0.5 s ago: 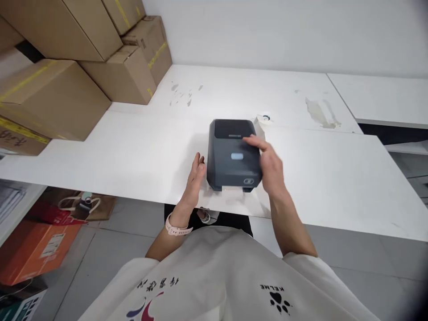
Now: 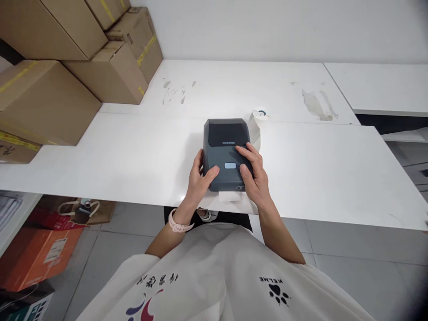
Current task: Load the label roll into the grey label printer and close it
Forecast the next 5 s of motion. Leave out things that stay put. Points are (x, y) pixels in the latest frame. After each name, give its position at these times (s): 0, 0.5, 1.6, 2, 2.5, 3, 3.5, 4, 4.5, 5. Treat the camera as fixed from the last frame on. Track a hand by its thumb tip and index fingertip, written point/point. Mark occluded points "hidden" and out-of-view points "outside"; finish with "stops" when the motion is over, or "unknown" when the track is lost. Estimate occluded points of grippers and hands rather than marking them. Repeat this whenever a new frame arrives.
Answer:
grey label printer: (227, 155) (225, 157) (226, 134) stops
narrow white label roll: hidden hidden (224, 157) (223, 155) (287, 149) (271, 150) stops
wide white label roll: (258, 119) (258, 119) (258, 119) (258, 119) (258, 119) (258, 119) (271, 112) (222, 145) (221, 149) (223, 149)
left hand: (216, 168)/(203, 153) (227, 192)/(225, 211) (215, 154)/(205, 142) (205, 155)/(208, 147) (205, 155)/(208, 144) (206, 154)/(210, 145) (205, 154)/(209, 147) (204, 156)/(209, 148) (205, 155)/(209, 143) (218, 168)/(201, 150)
right hand: (242, 167)/(237, 151) (239, 171)/(231, 166) (266, 2)/outside (227, 146)/(225, 150) (282, 156)/(272, 143) (276, 138)/(275, 124) (259, 117)/(255, 105) (220, 157)/(214, 143) (220, 192)/(212, 171) (231, 181)/(221, 168)

